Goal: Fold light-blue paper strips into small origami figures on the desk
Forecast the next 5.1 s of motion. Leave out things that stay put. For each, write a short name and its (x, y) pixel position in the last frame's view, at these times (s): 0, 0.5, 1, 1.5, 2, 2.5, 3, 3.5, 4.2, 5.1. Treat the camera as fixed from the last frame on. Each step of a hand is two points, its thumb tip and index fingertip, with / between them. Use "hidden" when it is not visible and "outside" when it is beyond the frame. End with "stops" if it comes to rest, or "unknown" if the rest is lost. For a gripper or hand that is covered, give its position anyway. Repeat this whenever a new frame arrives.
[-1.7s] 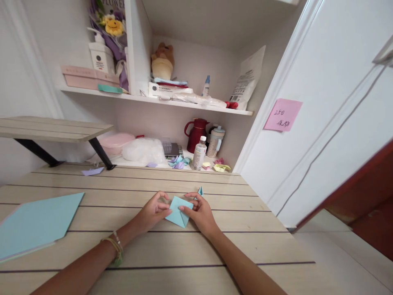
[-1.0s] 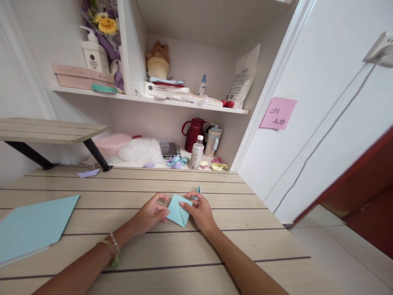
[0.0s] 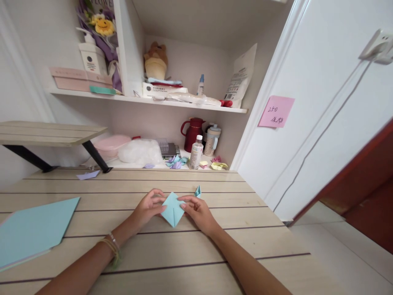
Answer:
light-blue folded origami paper: (173, 210) (172, 213) (169, 212) (169, 219) (169, 222) (174, 194) (177, 192) (173, 202) (176, 200) (172, 207)
left hand: (167, 206)/(165, 197) (170, 215)/(174, 206) (171, 209)/(169, 208) (173, 209)/(168, 214) (170, 206)/(164, 215) (163, 196)/(167, 197) (170, 203)/(171, 211) (169, 206)/(168, 201) (169, 206)/(172, 207) (174, 212)/(170, 199)
right hand: (182, 207)/(178, 202) (180, 210)/(178, 210) (179, 208)/(180, 203) (177, 212)/(178, 203) (179, 209)/(179, 206) (183, 203)/(183, 199) (184, 204)/(184, 198) (184, 204)/(184, 201) (183, 203)/(181, 206) (176, 210)/(182, 198)

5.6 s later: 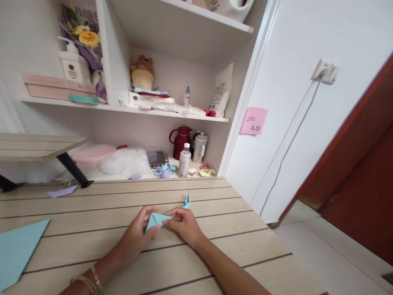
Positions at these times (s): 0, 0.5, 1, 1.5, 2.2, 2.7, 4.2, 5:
light-blue folded origami paper: (157, 220) (160, 216) (161, 230) (161, 214) (166, 221) (165, 218) (161, 224) (153, 225)
left hand: (161, 226)/(158, 214) (159, 220)/(155, 207) (159, 216)/(160, 216) (155, 214)/(155, 211) (159, 219)/(159, 215) (161, 231)/(162, 227) (159, 223)/(159, 212) (155, 216)/(152, 214)
right hand: (165, 225)/(165, 219) (169, 216)/(170, 214) (168, 216)/(167, 209) (168, 216)/(164, 219) (168, 224)/(165, 215) (171, 223)/(168, 215) (163, 229)/(166, 216) (159, 240)/(155, 223)

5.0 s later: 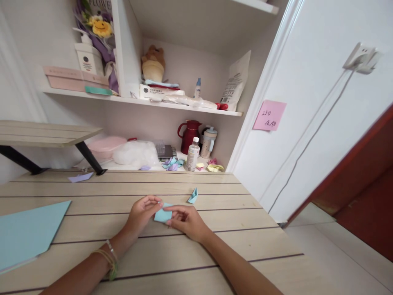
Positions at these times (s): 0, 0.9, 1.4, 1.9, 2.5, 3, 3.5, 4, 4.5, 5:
light-blue folded origami paper: (163, 213) (173, 203) (173, 206) (174, 209) (171, 202) (171, 208) (171, 213) (167, 215) (170, 214) (173, 217)
left hand: (164, 204)/(161, 202) (167, 209)/(166, 198) (166, 209)/(166, 206) (168, 210)/(170, 215) (164, 204)/(165, 201) (166, 207)/(167, 210) (167, 209)/(167, 206) (166, 208)/(168, 210) (169, 212)/(170, 209) (171, 216)/(171, 219)
right hand: (168, 226)/(165, 211) (175, 213)/(174, 200) (175, 218)/(172, 203) (178, 206)/(173, 198) (179, 205)/(179, 197) (176, 210)/(177, 209) (176, 207)/(175, 207) (170, 219)/(170, 207) (173, 210)/(175, 214) (173, 211)/(173, 210)

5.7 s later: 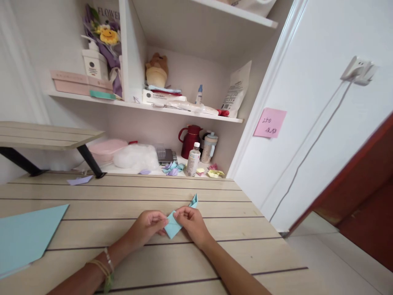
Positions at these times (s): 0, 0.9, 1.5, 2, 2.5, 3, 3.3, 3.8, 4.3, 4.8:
light-blue folded origami paper: (173, 225) (169, 222) (170, 217) (165, 216) (166, 222) (167, 222) (168, 220) (170, 209) stops
left hand: (171, 222)/(170, 228) (167, 216)/(167, 213) (168, 218)/(168, 211) (166, 221)/(166, 224) (167, 225)/(175, 221) (167, 225)/(171, 230) (167, 224)/(170, 225) (165, 214)/(166, 216) (165, 212)/(167, 209) (164, 214)/(166, 214)
right hand: (175, 216)/(175, 218) (174, 218)/(173, 216) (174, 217)/(176, 214) (175, 217)/(177, 213) (175, 217)/(177, 217) (175, 218)/(174, 215) (177, 215)/(176, 215) (179, 211)/(179, 206) (180, 212)/(177, 210) (177, 216)/(176, 211)

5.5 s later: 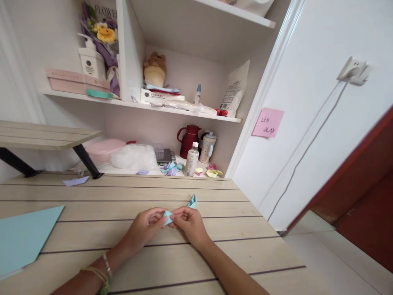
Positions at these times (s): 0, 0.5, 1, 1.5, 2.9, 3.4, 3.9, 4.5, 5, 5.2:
light-blue folded origami paper: (168, 217) (165, 224) (168, 216) (170, 218) (167, 218) (166, 219) (168, 215) (167, 220) (165, 225) (165, 225)
left hand: (167, 219)/(169, 215) (167, 218)/(163, 224) (165, 213)/(163, 212) (166, 218)/(163, 217) (168, 222)/(167, 216) (165, 221)/(168, 216) (164, 218)/(169, 214) (164, 217)/(166, 220) (164, 220)/(169, 225) (164, 219)/(166, 224)
right hand: (172, 219)/(172, 216) (167, 225)/(167, 220) (172, 221)/(171, 207) (174, 221)/(171, 211) (171, 219)/(174, 214) (168, 220)/(172, 213) (175, 218)/(173, 216) (168, 223)/(170, 216) (173, 224)/(170, 223) (171, 225)/(170, 227)

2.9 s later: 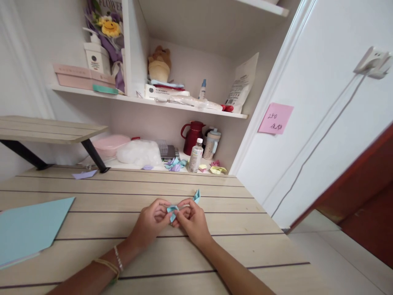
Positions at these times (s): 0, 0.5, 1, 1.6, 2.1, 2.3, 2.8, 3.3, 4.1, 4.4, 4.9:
left hand: (173, 215)/(172, 209) (170, 214)/(173, 210) (169, 211)/(174, 208) (170, 210)/(171, 213) (170, 213)/(174, 218) (169, 212)/(171, 217) (170, 212)/(170, 205) (171, 218)/(169, 203) (172, 216)/(166, 198) stops
right hand: (176, 212)/(178, 208) (174, 213)/(177, 207) (180, 211)/(178, 209) (174, 216)/(175, 209) (178, 217)/(175, 216) (176, 217)/(175, 220) (179, 218)/(174, 216) (177, 219)/(172, 219) (174, 218)/(173, 218) (174, 216)/(173, 217) (176, 216)/(175, 216)

